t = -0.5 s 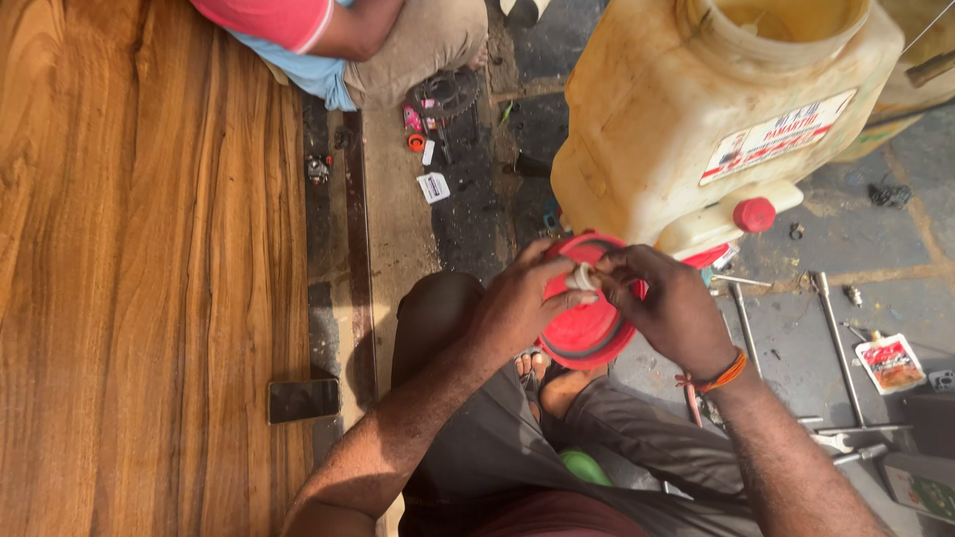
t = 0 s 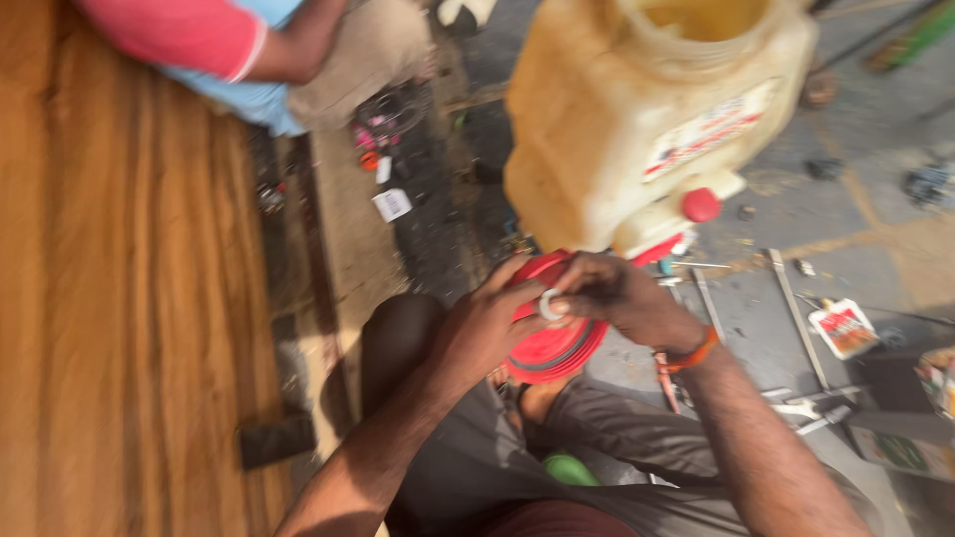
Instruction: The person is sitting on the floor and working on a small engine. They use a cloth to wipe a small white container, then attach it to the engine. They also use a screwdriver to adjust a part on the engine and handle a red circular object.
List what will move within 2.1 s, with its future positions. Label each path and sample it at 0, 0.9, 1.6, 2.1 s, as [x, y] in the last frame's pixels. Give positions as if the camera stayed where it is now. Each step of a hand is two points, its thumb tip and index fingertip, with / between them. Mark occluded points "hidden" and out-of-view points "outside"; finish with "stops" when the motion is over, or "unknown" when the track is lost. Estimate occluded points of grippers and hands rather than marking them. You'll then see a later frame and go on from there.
red round lid with white center fitting: [551, 318] [539, 348] [549, 343] [554, 328]
left hand: [546, 325]/[543, 290] [547, 350]/[538, 319] [542, 343]/[533, 309] [538, 337]/[531, 301]
right hand: [559, 308]/[558, 299] [548, 331]/[557, 315] [898, 254]/outside [634, 420]/[632, 413]

